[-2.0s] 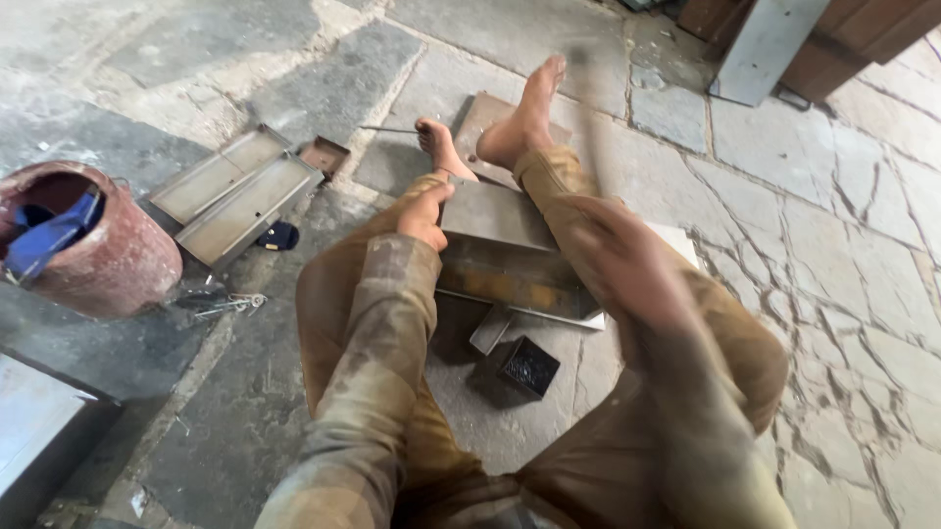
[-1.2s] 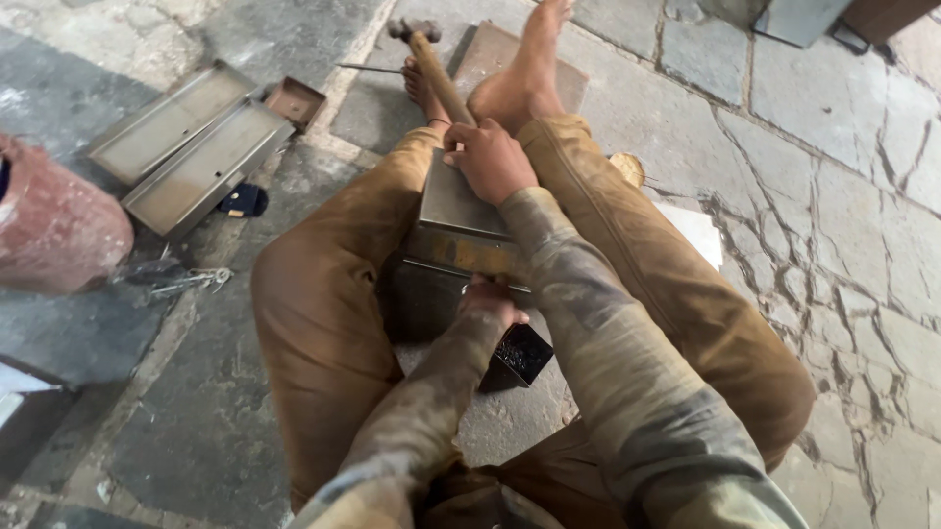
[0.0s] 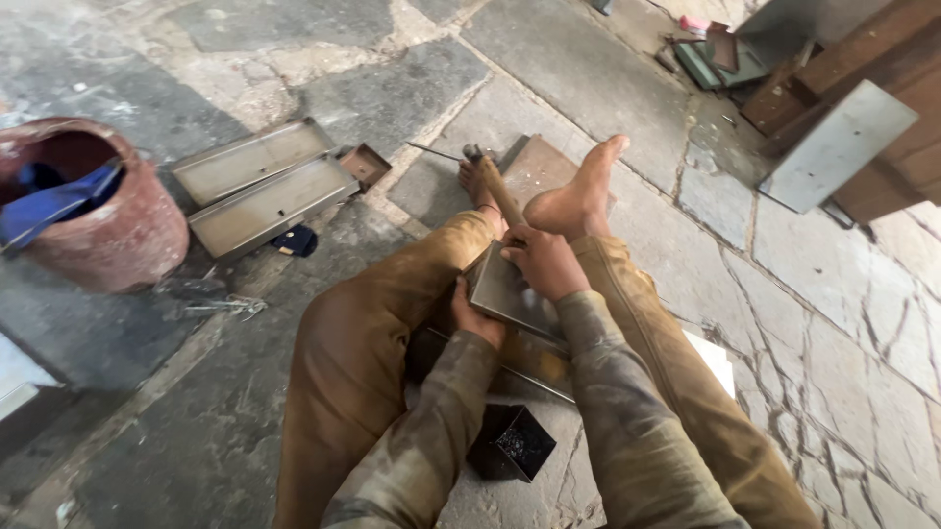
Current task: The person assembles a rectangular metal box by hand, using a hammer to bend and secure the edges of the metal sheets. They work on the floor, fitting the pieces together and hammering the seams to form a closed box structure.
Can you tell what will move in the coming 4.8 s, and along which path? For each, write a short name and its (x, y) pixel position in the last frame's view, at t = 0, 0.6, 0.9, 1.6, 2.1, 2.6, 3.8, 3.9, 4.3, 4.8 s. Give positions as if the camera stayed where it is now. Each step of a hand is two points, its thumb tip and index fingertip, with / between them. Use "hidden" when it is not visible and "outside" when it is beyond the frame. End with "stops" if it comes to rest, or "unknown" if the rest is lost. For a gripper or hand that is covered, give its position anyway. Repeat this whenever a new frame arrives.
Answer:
ball-peen hammer with wooden handle: (503, 201) (591, 277) (566, 318) (570, 315) (598, 316) (843, 335) (689, 399) (686, 398) (679, 392) (678, 399)
rectangular sheet-metal box: (515, 316) (533, 313) (530, 319) (538, 315) (545, 318) stops
small steel block: hidden hidden hidden hidden hidden hidden (466, 398) (465, 399) (491, 406) (490, 406)
left hand: (461, 273)/(492, 265) (476, 257)/(498, 253) (478, 262)/(499, 258) (485, 264)/(505, 256) (486, 268)/(506, 260) (485, 270)/(502, 264) (438, 390)/(455, 388) (435, 396)/(450, 398) (467, 405)/(466, 384) (479, 353)/(479, 353)
right hand: (507, 248)/(509, 242) (574, 311)/(595, 273) (577, 388)/(596, 330) (590, 375)/(615, 317) (608, 384)/(634, 328) (742, 395)/(834, 352) (639, 460)/(705, 410) (637, 461)/(702, 411) (635, 460)/(696, 408) (636, 456)/(695, 402)

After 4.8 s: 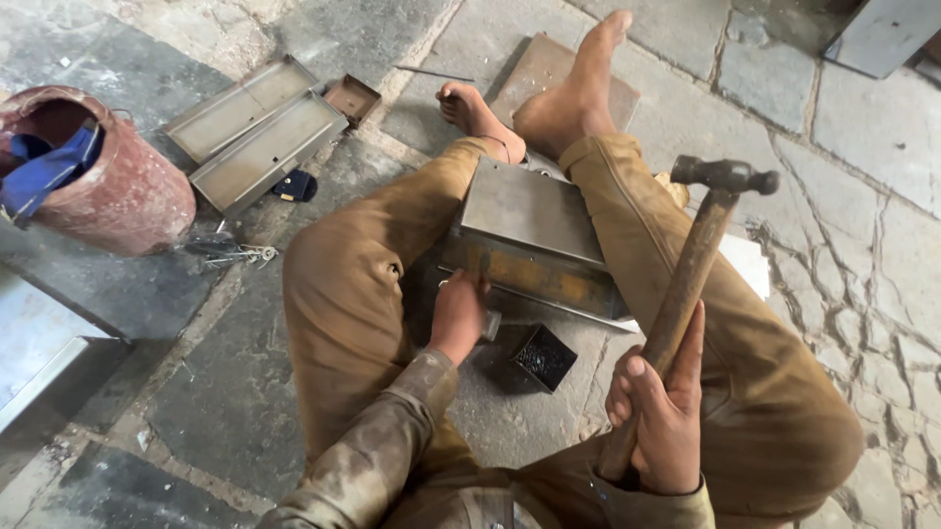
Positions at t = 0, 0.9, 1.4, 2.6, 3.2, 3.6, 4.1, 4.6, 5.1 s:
ball-peen hammer with wooden handle: (679, 301) (664, 303) (608, 230) (579, 196) (502, 110) (505, 107) (509, 112) (525, 117) (592, 223)
rectangular sheet-metal box: (535, 240) (546, 241) (538, 236) (527, 230) (508, 237) (496, 249) (494, 241) (509, 225) (518, 236)
left hand: (484, 279)/(484, 279) (490, 194)/(504, 181) (487, 195)/(504, 184) (493, 193)/(507, 181) (499, 252)/(505, 236) (505, 328)/(510, 284) (471, 219)/(516, 201) (482, 193)/(507, 186) (488, 191)/(508, 182)
right hand: (632, 362)/(700, 302) (622, 353)/(685, 297) (577, 278)/(630, 215) (557, 240)/(597, 176) (505, 167)/(505, 156) (505, 168)/(507, 157) (510, 170)/(514, 162) (538, 194)/(547, 161) (601, 305)/(622, 240)

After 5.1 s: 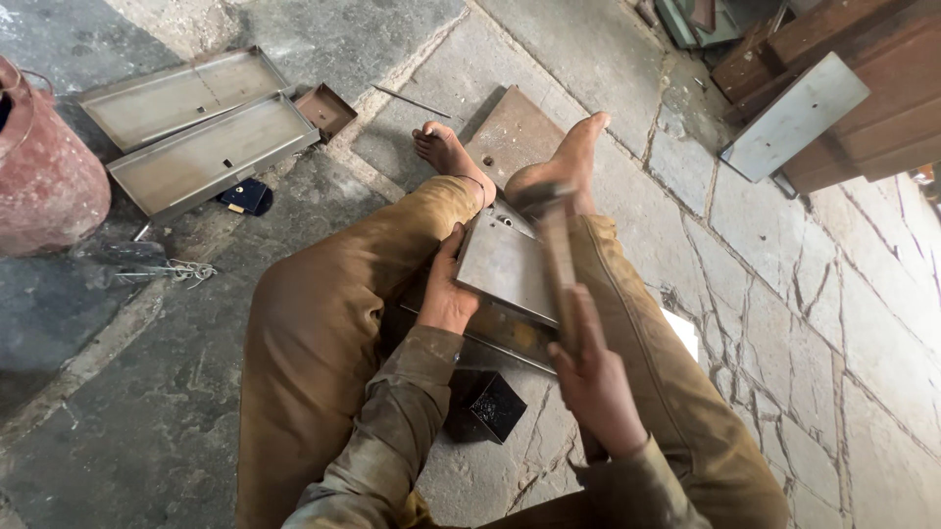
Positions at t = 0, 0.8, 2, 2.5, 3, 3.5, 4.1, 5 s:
ball-peen hammer with wooden handle: (562, 279) (857, 391) (675, 270) (761, 287) (641, 301) outside hidden hidden
rectangular sheet-metal box: (509, 291) (517, 296) (524, 290) (522, 298) (529, 300) (551, 331) (541, 309) (526, 300)
small steel block: hidden hidden hidden hidden (463, 300) (444, 340) (420, 387) (420, 387)
left hand: (456, 227)/(476, 221) (454, 230)/(473, 224) (451, 233)/(473, 224) (451, 233)/(475, 225) (438, 251)/(450, 254) (442, 364)/(441, 339) (508, 232)/(545, 228) (472, 416)/(471, 415)
right hand: (563, 358)/(587, 300) (754, 345)/(812, 279) (658, 360)/(678, 319) (694, 352)/(715, 321) (613, 400)/(645, 359) (672, 250)/(672, 289) (769, 216)/(789, 236) (544, 226)/(567, 202)

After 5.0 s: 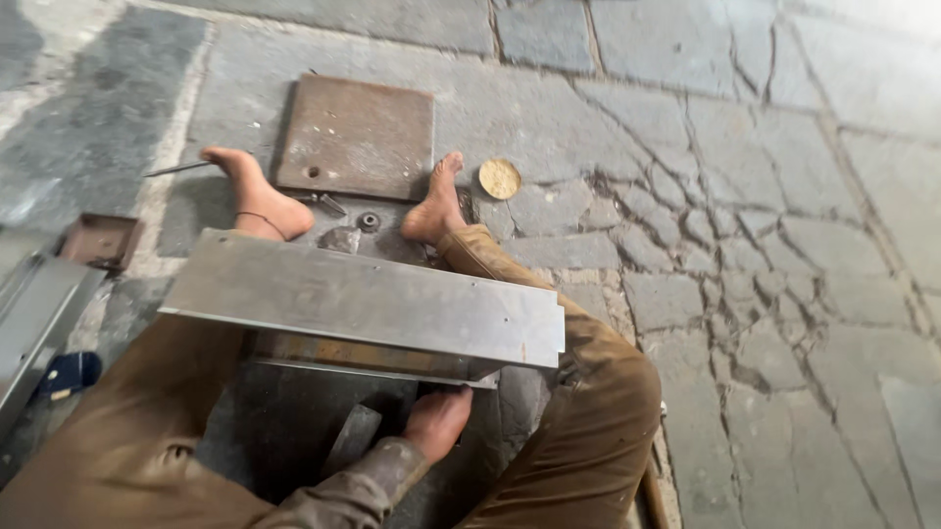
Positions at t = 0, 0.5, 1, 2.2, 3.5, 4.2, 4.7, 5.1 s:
ball-peen hammer with wooden handle: hidden hidden hidden hidden hidden (741, 450) (533, 228) (509, 220)
rectangular sheet-metal box: (370, 316) (370, 316) (374, 290) (367, 307) (361, 274) (400, 278) (397, 294) (391, 296)
left hand: (458, 411)/(458, 410) (450, 426)/(446, 426) (438, 340)/(442, 327) (468, 308)/(482, 302) (481, 265)/(481, 260) (489, 272)/(488, 265) (487, 139)/(479, 122) unknown
right hand: (386, 209)/(395, 170) (528, 403)/(566, 338) (508, 332)/(513, 293) (505, 349)/(514, 319) (591, 476)/(597, 440) outside/(698, 497) (517, 280)/(525, 264) (515, 271)/(515, 256)

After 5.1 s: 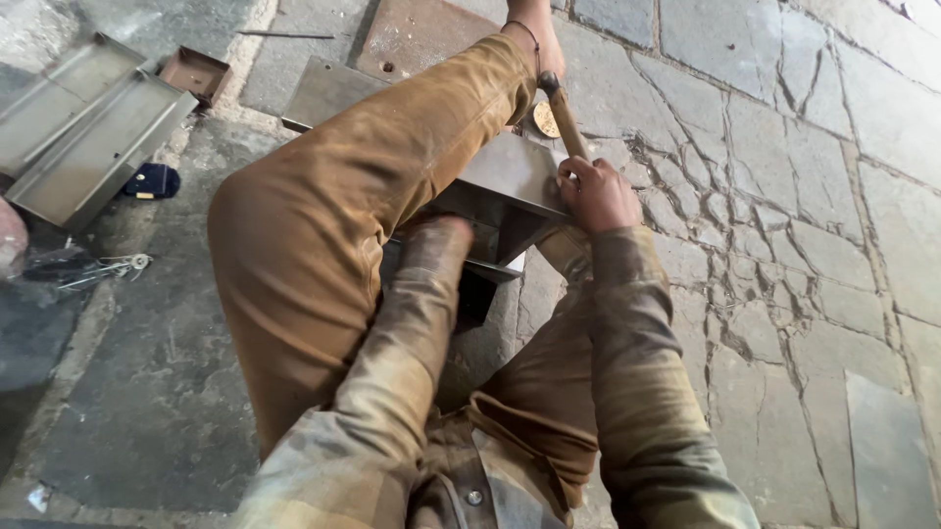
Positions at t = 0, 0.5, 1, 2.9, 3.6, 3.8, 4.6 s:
ball-peen hammer with wooden handle: (569, 135) (566, 129) (568, 141) (932, 358) (636, 284) outside (739, 244)
rectangular sheet-metal box: (448, 184) (452, 177) (460, 177) (473, 183) stops
right hand: (564, 183)/(565, 172) (559, 176)/(558, 167) (559, 184)/(558, 179) (709, 321)/(728, 295) (664, 318)/(670, 296) (893, 335)/(904, 306) (724, 310)/(742, 274)

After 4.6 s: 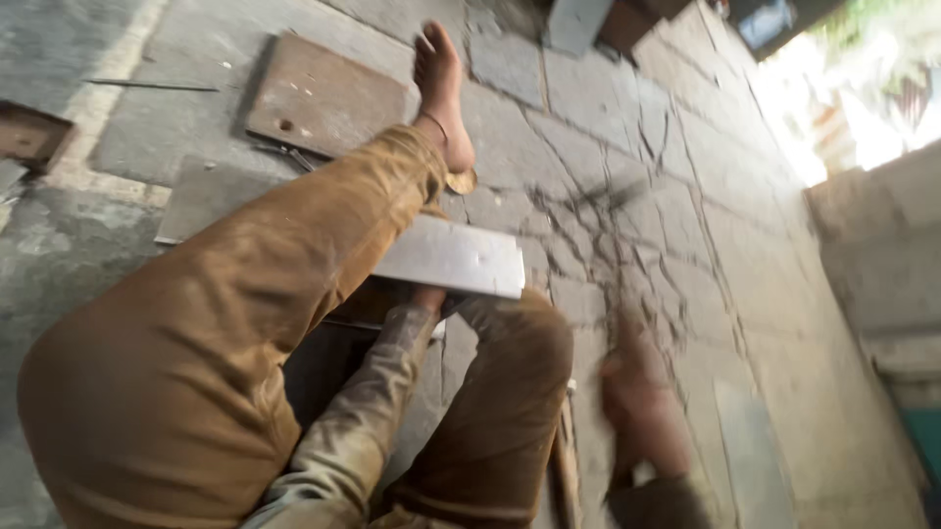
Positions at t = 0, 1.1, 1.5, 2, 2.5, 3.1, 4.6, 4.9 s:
ball-peen hammer with wooden handle: (625, 309) (662, 328) (584, 460) (587, 430) (581, 429) (589, 437) (541, 276) (479, 208)
left hand: (427, 16)/(415, 30) (430, 17)/(414, 33) (435, 21)/(413, 26) (429, 10)/(409, 15) (423, 15)/(407, 20) (426, 6)/(406, 11) outside/(404, 16) outside/(399, 1)
right hand: (619, 371)/(630, 334) (617, 386)/(654, 355) (543, 423)/(545, 418) (536, 415)/(542, 409) (535, 414)/(542, 406) (538, 419)/(547, 410) (521, 292)/(550, 247) (451, 230)/(454, 218)

